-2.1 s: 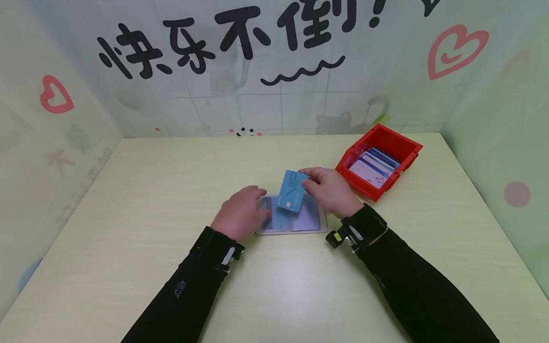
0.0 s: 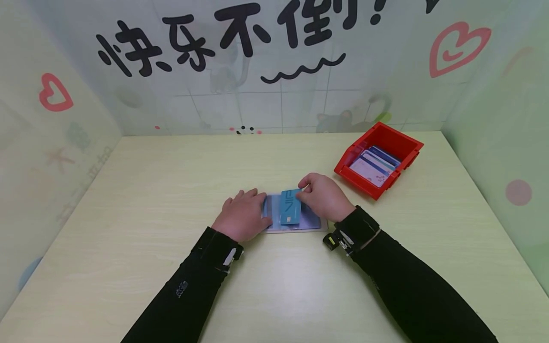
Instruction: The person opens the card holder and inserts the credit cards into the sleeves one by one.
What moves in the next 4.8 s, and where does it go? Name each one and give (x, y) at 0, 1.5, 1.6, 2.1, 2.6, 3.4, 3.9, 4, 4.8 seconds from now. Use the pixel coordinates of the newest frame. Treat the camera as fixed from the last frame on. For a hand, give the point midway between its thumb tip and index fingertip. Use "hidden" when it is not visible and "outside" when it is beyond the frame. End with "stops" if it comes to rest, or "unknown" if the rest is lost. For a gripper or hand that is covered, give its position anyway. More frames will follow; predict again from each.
blue credit card: (291, 207) (288, 210) (288, 210) (285, 211) (280, 211) (278, 211) stops
right hand: (293, 192) (290, 196) (290, 196) (288, 200) (284, 203) (281, 216) (284, 213) (283, 216) (280, 216)

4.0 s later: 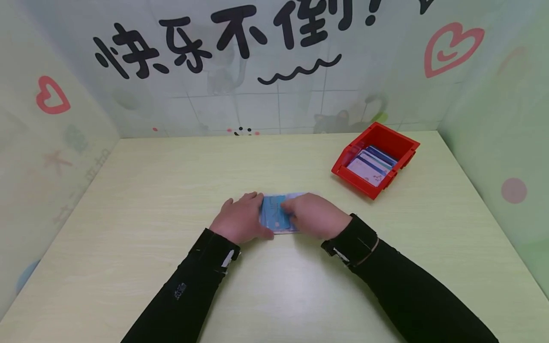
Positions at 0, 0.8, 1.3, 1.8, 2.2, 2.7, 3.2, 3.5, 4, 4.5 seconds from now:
pale pink floral credit card: (365, 171) (365, 171) (365, 171) (365, 171) (365, 171) (356, 166) stops
left hand: (266, 213) (266, 214) (266, 201) unknown
right hand: (281, 216) (278, 216) (299, 185) (342, 165) (355, 165) (360, 175) (361, 176) (361, 176) (361, 174) (357, 167)

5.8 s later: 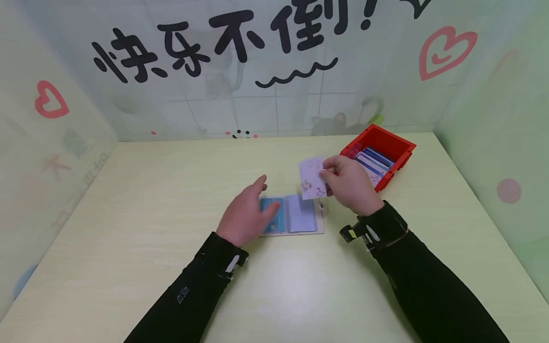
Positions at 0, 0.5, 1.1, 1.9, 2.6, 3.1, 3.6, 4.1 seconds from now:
pale pink floral credit card: (313, 178) (291, 196) (286, 199) (277, 206) (276, 209) stops
left hand: (269, 189) (276, 189) (274, 190) (268, 196) (267, 197) stops
right hand: (315, 172) (293, 188) (292, 188) (303, 203) stops

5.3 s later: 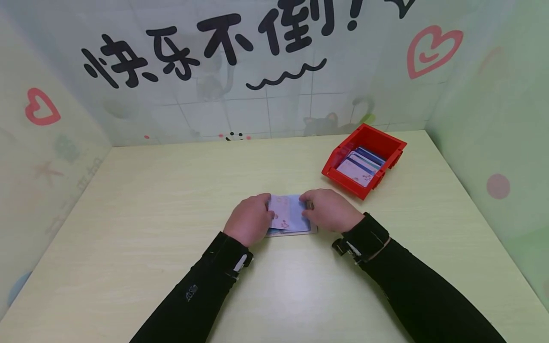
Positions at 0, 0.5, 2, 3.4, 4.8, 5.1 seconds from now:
pale pink floral credit card: (280, 212) (284, 212) (295, 214) stops
left hand: (270, 204) (274, 206) (282, 212) (261, 213) stops
right hand: (296, 207) (297, 207) (298, 204) (289, 211) (286, 207) (286, 212)

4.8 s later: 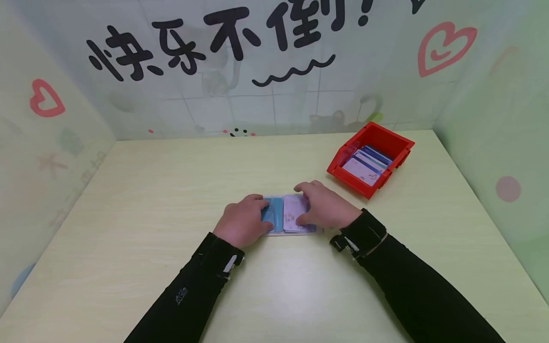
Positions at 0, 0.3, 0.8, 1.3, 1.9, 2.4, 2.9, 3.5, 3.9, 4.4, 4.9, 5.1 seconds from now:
right hand: (291, 205) (290, 210) (290, 211) (290, 211) (291, 212) (293, 211) (289, 206) (288, 198) (291, 193) (291, 191) (289, 190) (285, 190)

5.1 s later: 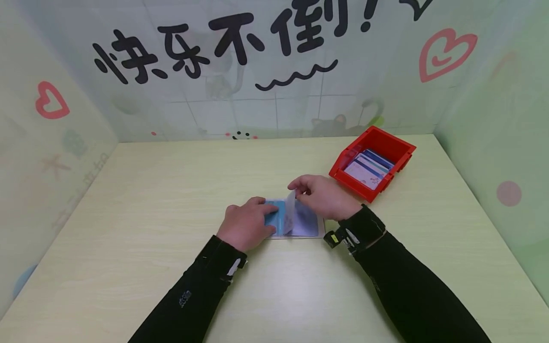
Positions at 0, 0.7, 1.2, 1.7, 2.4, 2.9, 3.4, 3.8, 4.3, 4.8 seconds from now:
pale pink floral credit card: (290, 212) (278, 213) stops
left hand: (272, 216) (274, 223) (269, 218) (258, 210) (266, 212) stops
right hand: (288, 193) (280, 195) (278, 205) (279, 207) (281, 205) (341, 170) (357, 178) stops

